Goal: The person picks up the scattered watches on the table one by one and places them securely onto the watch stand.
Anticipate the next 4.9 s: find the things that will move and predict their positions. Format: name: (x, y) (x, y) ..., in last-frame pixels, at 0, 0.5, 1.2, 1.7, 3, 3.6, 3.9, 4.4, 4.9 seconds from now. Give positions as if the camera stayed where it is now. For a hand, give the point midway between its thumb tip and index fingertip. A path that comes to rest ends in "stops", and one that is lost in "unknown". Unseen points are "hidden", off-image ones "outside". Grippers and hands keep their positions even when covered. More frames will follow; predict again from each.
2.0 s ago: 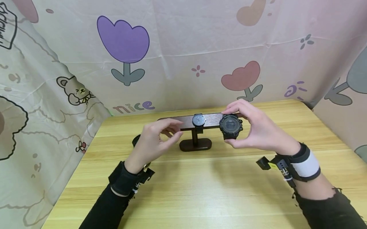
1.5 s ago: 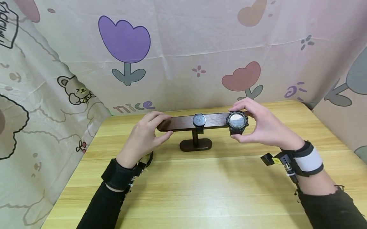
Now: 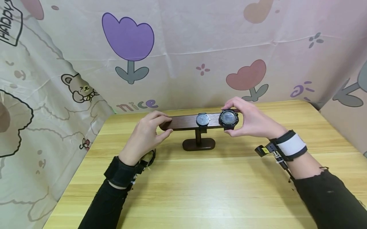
black digital sports watch: (228, 119) (221, 120) stops
left hand: (173, 126) (173, 126) (173, 127) (173, 126) (173, 127) (183, 132) (193, 141) (207, 156) (208, 157)
right hand: (229, 123) (222, 123) (219, 123) (219, 123) (254, 115) (271, 116) (275, 119) (274, 124) (273, 128)

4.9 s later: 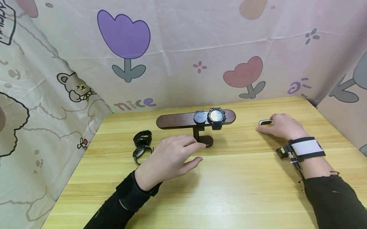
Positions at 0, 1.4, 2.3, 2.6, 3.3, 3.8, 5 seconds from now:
white fitness band: (265, 125) (265, 114) (261, 101) (259, 101) (249, 105) (236, 113) (216, 131)
left hand: (206, 155) (205, 155) (201, 151) (199, 149) (199, 144) (201, 140) (213, 138)
right hand: (271, 125) (269, 114) (265, 101) (262, 101) (253, 106) (238, 115) (218, 129)

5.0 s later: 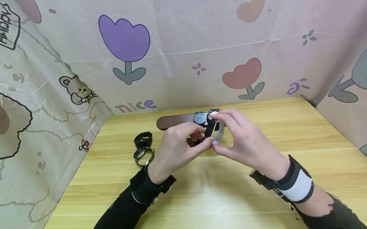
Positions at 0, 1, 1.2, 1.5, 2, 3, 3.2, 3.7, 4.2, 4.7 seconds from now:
white fitness band: (214, 130) (205, 131) (206, 133) (206, 135) (208, 140) (210, 143) (210, 143) (212, 139) (222, 128) (237, 115)
left hand: (212, 139) (201, 132) (202, 133) (203, 132) (206, 134) (208, 138) (209, 138) (209, 136) (202, 133) (182, 121)
right hand: (217, 130) (219, 135) (219, 138) (219, 141) (216, 141) (212, 145) (212, 145) (214, 143) (225, 131) (241, 118)

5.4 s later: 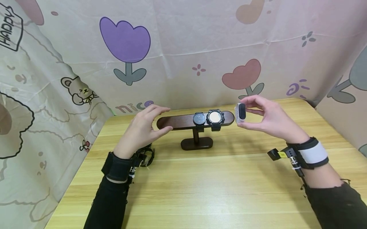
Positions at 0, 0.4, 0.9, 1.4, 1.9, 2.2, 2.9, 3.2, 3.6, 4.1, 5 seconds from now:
white fitness band: (241, 113) (233, 116) (229, 118) stops
left hand: (172, 119) (172, 123) (172, 124) (172, 124) (172, 124) (172, 124) (166, 123) (157, 129) (151, 141) (146, 154) (146, 157)
right hand: (243, 115) (235, 119) (230, 120) (230, 120) (230, 120) (231, 120) (234, 117) (233, 119) (222, 128) (202, 153) (173, 173)

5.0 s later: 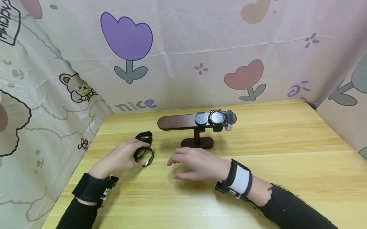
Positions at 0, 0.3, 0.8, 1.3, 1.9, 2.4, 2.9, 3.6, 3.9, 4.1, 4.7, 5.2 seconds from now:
black chunky watch with dark dial: (144, 156) (144, 156) (146, 158) (146, 152) (151, 150) (158, 150) (164, 151) (165, 151) (165, 150) (165, 151) (155, 146) (148, 137)
left hand: (146, 156) (145, 158) (148, 159) (150, 154) (156, 152) (166, 150) (170, 151) (170, 150) (171, 151) (170, 151) (162, 147) (153, 139)
right hand: (173, 174) (170, 171) (166, 168) (165, 156) (167, 154) (170, 150) (175, 148) (175, 145) (174, 144) (174, 145) (181, 144) (208, 122)

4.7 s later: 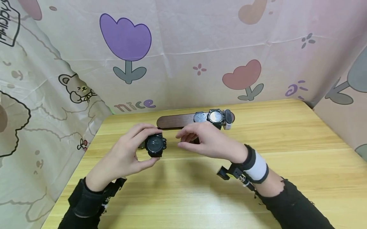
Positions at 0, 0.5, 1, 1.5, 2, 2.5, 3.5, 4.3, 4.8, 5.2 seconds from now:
black chunky watch with dark dial: (155, 145) (147, 137) (144, 129) (147, 124) (154, 122) (165, 121) (183, 121) stops
left hand: (161, 146) (153, 138) (148, 131) (152, 126) (159, 125) (171, 124) (188, 124) stops
right hand: (180, 143) (207, 121) (230, 113) (239, 116) (236, 119) stops

